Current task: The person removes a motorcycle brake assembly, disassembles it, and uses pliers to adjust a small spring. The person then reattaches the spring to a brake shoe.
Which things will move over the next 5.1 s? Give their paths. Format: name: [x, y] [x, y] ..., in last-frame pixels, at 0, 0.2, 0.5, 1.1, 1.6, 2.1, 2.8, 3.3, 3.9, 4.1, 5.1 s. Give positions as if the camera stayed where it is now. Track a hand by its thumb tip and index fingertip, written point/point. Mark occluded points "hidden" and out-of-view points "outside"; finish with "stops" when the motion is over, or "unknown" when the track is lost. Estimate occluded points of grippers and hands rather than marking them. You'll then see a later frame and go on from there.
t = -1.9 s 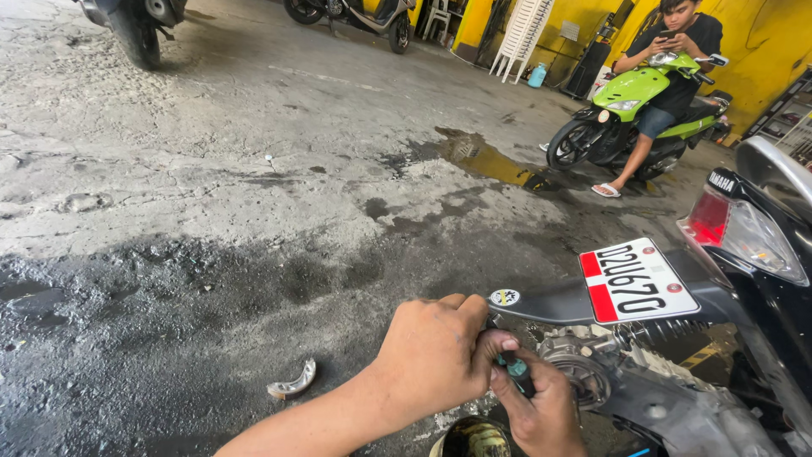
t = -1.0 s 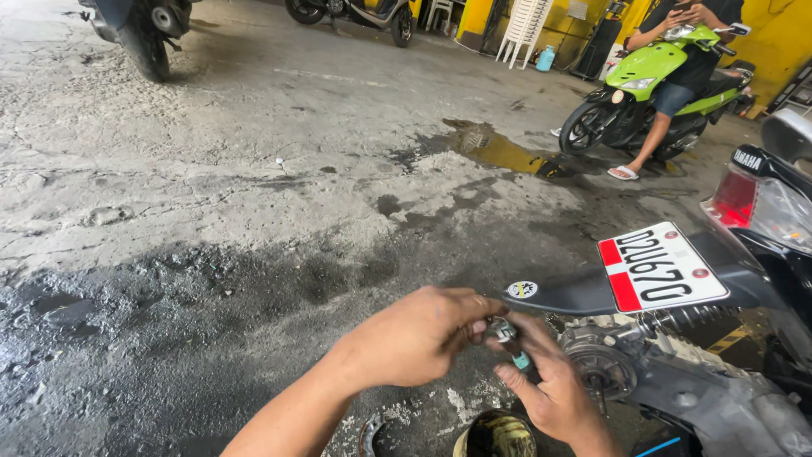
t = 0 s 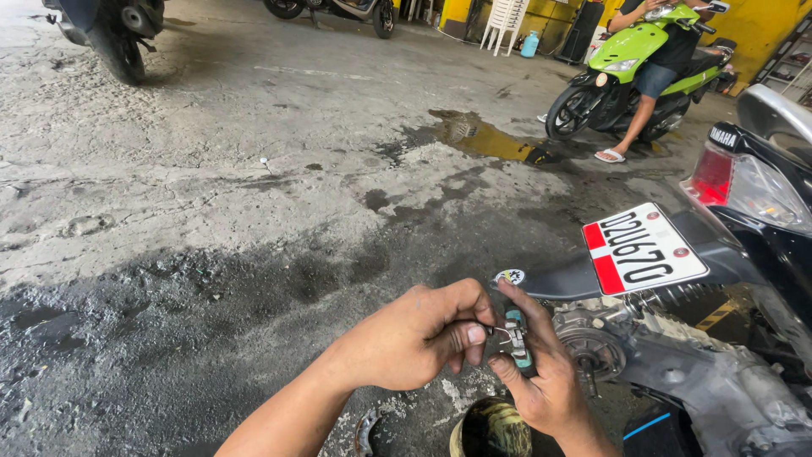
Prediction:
pliers with teal and black handles: [518, 340] [516, 344] [518, 347] [523, 351] [518, 352] [523, 347] [509, 361] [509, 352] [500, 356] [494, 368] [490, 380]
small metal brake spring with hooked ends: [495, 330] [496, 340] [498, 344] [498, 344] [503, 346] [496, 336] [480, 332] [476, 327] [465, 329] [458, 341] [467, 357]
left hand: [482, 331]/[484, 326] [490, 341]/[488, 338] [492, 348]/[491, 346] [494, 346]/[497, 350] [492, 353]/[503, 345] [493, 347]/[495, 343] [474, 340]/[488, 326] [472, 333]/[481, 319] [459, 329]/[470, 324] [443, 337]/[463, 336] [462, 351]/[470, 345]
right hand: [489, 357]/[489, 320] [488, 357]/[490, 326] [492, 355]/[495, 332] [507, 350]/[510, 339] [504, 351]/[504, 328] [503, 348]/[515, 336] [487, 381]/[484, 358] [481, 372]/[494, 344] [480, 377]/[486, 357] [479, 396]/[485, 377] [469, 394]/[470, 372]

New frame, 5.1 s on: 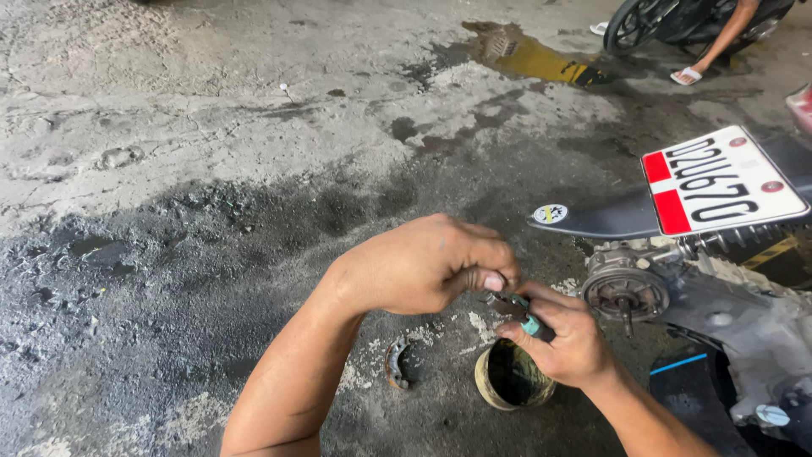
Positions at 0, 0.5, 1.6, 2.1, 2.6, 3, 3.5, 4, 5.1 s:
pliers with teal and black handles: [525, 317] [505, 338] [513, 326] [524, 322] [580, 301] [565, 289] [548, 293] [543, 297] [557, 302]
small metal brake spring with hooked ends: [502, 294] [483, 316] [493, 305] [500, 293] [529, 267] [537, 260] [548, 251] [539, 247] [532, 261]
left hand: [500, 290]/[509, 283] [488, 307]/[501, 302] [494, 297]/[502, 291] [505, 279]/[513, 268] [518, 274]/[512, 253] [530, 267]/[528, 248] [538, 265]/[525, 250] [534, 261]/[513, 249] [552, 274]/[545, 260]
right hand: [501, 330]/[503, 309] [488, 361]/[493, 338] [493, 347]/[501, 330] [498, 333]/[504, 325] [553, 312]/[561, 293] [549, 307]/[560, 295] [532, 317]/[522, 321] [530, 321]/[521, 331] [533, 318]/[530, 313]

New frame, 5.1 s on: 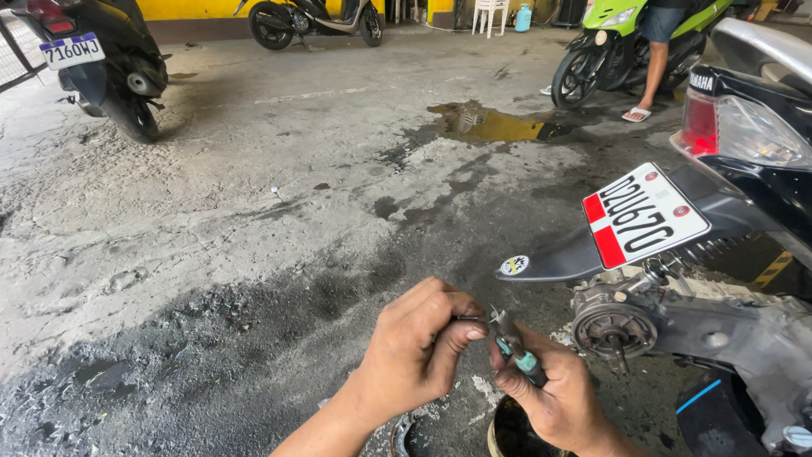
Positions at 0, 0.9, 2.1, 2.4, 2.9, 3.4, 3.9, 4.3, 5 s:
pliers with teal and black handles: [516, 352] [514, 356] [522, 361] [524, 357] [521, 360] [526, 359] [520, 369] [519, 384] [530, 374]
small metal brake spring with hooked ends: [476, 317] [485, 324] [485, 322] [491, 327] [490, 329] [488, 320] [479, 331] [484, 344] [493, 340]
left hand: [481, 327]/[471, 315] [485, 323]/[486, 317] [494, 331]/[492, 325] [497, 340]/[494, 322] [484, 334]/[493, 322] [492, 341]/[501, 313] [480, 352]/[501, 330] [473, 363]/[493, 350] [499, 363]/[508, 337]
right hand: [496, 371]/[496, 368] [491, 379]/[488, 366] [493, 373]/[505, 358] [499, 366]/[509, 347] [498, 382]/[501, 373] [500, 376]/[508, 360] [497, 390]/[498, 362] [493, 414]/[498, 397] [505, 393]/[507, 387]

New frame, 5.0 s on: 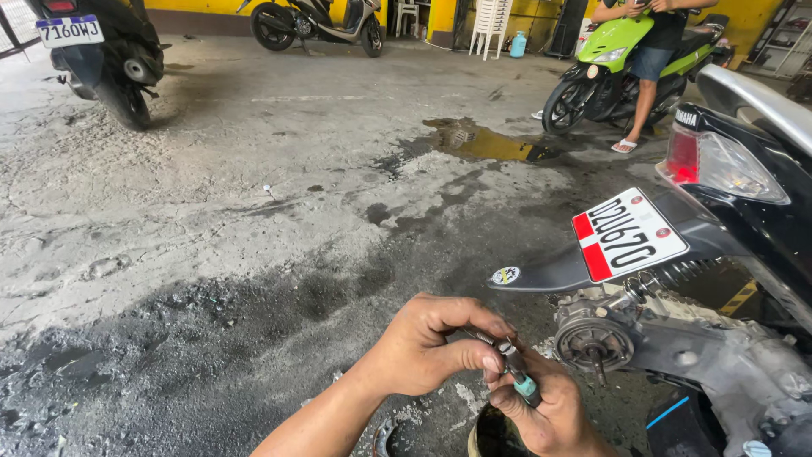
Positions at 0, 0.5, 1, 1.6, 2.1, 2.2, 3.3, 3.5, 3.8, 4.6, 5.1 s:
pliers with teal and black handles: [519, 376] [514, 375] [502, 367] [504, 364] [512, 377] [515, 379] [510, 381] [507, 355] [493, 362] [506, 352] [508, 352]
small metal brake spring with hooked ends: [488, 340] [481, 340] [465, 330] [463, 332] [475, 343] [477, 346] [475, 342] [473, 308] [454, 313] [457, 311] [455, 304]
left hand: [497, 359]/[505, 336] [491, 362]/[495, 335] [470, 350]/[478, 324] [465, 349]/[476, 318] [474, 355]/[486, 331] [478, 356]/[491, 330] [487, 353]/[492, 335] [482, 341]/[487, 291] [456, 331]/[458, 299] [449, 316]/[443, 283] [452, 320]/[455, 285]
right hand: [495, 393]/[497, 388] [495, 392]/[483, 360] [484, 386]/[484, 383] [484, 389]/[485, 374] [495, 395]/[490, 373] [499, 399]/[494, 381] [502, 402]/[502, 416] [496, 377]/[492, 389] [480, 382]/[479, 395] [492, 373]/[484, 370] [493, 374]/[487, 371]

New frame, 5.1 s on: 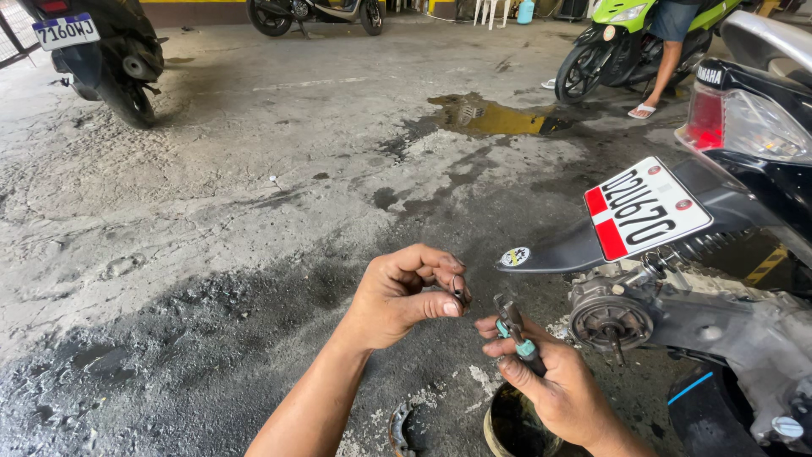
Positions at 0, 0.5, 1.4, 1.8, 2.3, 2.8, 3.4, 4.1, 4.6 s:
pliers with teal and black handles: [518, 338] [519, 344] [518, 351] [519, 348] [516, 344] [526, 325] [526, 328] [540, 336] [529, 353]
small metal brake spring with hooked ends: [458, 292] [474, 294] [487, 310] [500, 311] [495, 303] [491, 281] [480, 276] [500, 304] [495, 317]
left hand: [455, 308]/[457, 272] [473, 311]/[479, 283] [468, 323]/[488, 302] [477, 329]/[492, 306] [473, 329]/[482, 305] [483, 303]/[468, 258] [487, 288]/[485, 282] [493, 297]/[498, 318] [487, 302]/[493, 322]
right hand: [502, 361]/[496, 358] [502, 365]/[495, 360] [505, 373]/[500, 375] [503, 369]/[497, 366] [500, 363]/[496, 362] [508, 346]/[503, 341] [506, 346]/[509, 340] [510, 348]/[518, 319] [507, 373]/[507, 346]

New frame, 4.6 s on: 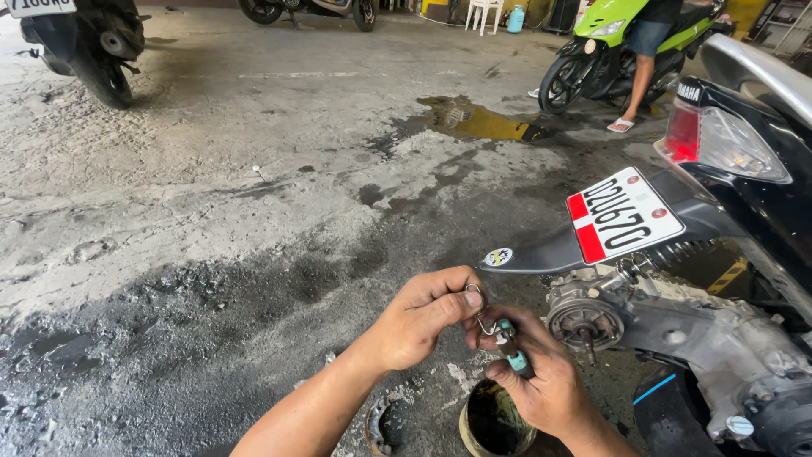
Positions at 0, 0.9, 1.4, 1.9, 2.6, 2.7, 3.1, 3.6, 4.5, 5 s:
pliers with teal and black handles: [510, 348] [523, 361] [521, 366] [513, 374] [522, 341] [518, 341] [517, 335] [521, 336] [530, 359] [522, 354]
small metal brake spring with hooked ends: [480, 312] [503, 315] [495, 326] [489, 317] [481, 306] [481, 311] [485, 308] [494, 315] [502, 333] [492, 320]
left hand: [474, 297]/[477, 317] [501, 308]/[499, 326] [494, 339]/[501, 320] [481, 356]/[466, 338] [472, 319]/[478, 295] [473, 315]/[477, 300] [482, 316]/[486, 301] [487, 320]/[494, 307] [503, 348]/[518, 318] [493, 331]/[515, 313]
right hand: [488, 366]/[489, 341] [496, 369]/[502, 361] [503, 386]/[503, 390] [498, 411]/[511, 407] [498, 358]/[507, 349] [496, 361]/[502, 344] [491, 352]/[502, 329] [492, 352]/[507, 329] [498, 366]/[511, 345] [493, 373]/[503, 335]

